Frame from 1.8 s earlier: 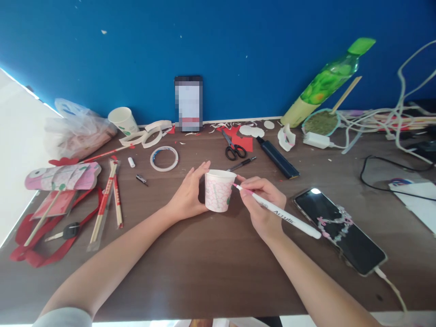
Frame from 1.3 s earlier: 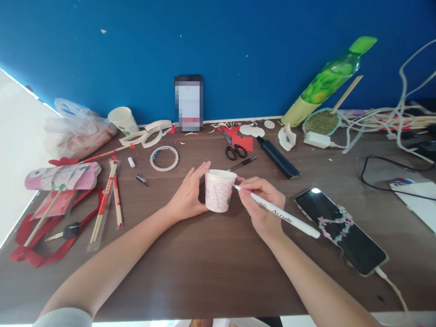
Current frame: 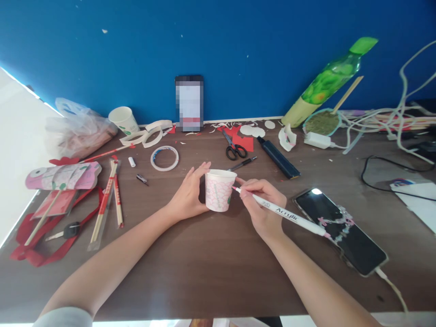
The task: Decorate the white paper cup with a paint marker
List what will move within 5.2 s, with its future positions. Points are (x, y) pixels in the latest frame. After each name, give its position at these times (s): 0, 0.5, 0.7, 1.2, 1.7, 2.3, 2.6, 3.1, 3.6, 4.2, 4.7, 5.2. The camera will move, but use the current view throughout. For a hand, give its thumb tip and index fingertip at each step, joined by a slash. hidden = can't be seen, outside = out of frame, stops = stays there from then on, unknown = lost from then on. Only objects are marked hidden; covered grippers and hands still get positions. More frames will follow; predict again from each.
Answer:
white paper cup with pink and green drawings: (219, 191) (219, 191) (219, 191) (220, 191) (216, 188) (216, 187) (216, 187) (216, 187) (216, 186) (216, 187) (216, 187) (217, 182)
white acrylic paint marker with pink tip: (281, 212) (280, 211) (278, 210) (281, 208) (269, 210) (263, 211) (265, 211) (265, 211) (269, 208) (267, 206) (271, 206) (277, 204)
left hand: (219, 207)/(212, 169) (218, 207)/(212, 169) (219, 207)/(212, 169) (218, 206)/(212, 168) (218, 204)/(208, 166) (216, 200)/(208, 170) (216, 200)/(208, 170) (216, 200)/(207, 169) (217, 201)/(205, 168) (217, 201)/(206, 168) (217, 201)/(207, 168) (213, 198)/(205, 160)
right hand: (240, 189)/(244, 194) (240, 189)/(242, 194) (239, 189)/(242, 194) (243, 187)/(244, 192) (231, 190)/(236, 189) (227, 193)/(230, 194) (228, 192)/(232, 193) (228, 192)/(233, 193) (231, 188)/(236, 191) (232, 188)/(236, 190) (235, 186)/(238, 188) (242, 187)/(242, 190)

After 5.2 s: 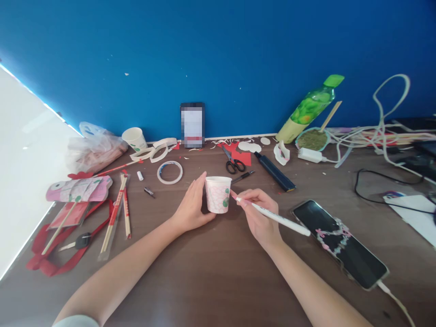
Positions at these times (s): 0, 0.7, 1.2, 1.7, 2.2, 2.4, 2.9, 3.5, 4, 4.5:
white acrylic paint marker with pink tip: (272, 215) (265, 227) (263, 225) (266, 224) (267, 222) (267, 221) (267, 221) (274, 217) (266, 222) (267, 222)
left hand: (215, 210)/(207, 174) (216, 211)/(213, 183) (216, 211)/(214, 183) (216, 211)/(214, 184) (215, 210)/(215, 185) (215, 210)/(216, 185) (216, 211)/(215, 185) (216, 211)/(214, 183) stops
right hand: (241, 200)/(241, 202) (232, 204)/(235, 206) (231, 203)/(234, 205) (232, 201)/(236, 205) (234, 200)/(236, 202) (234, 200)/(236, 202) (235, 200)/(237, 202) (246, 193)/(243, 199) (236, 200)/(239, 200) (236, 200)/(237, 201)

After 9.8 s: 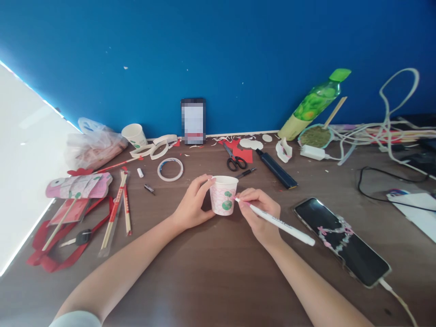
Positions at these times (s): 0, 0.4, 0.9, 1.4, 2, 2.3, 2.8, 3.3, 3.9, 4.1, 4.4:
white acrylic paint marker with pink tip: (275, 221) (274, 222) (276, 218) (276, 217) (276, 216) (278, 217) (276, 218) (277, 218) (280, 211) (276, 215) (273, 217)

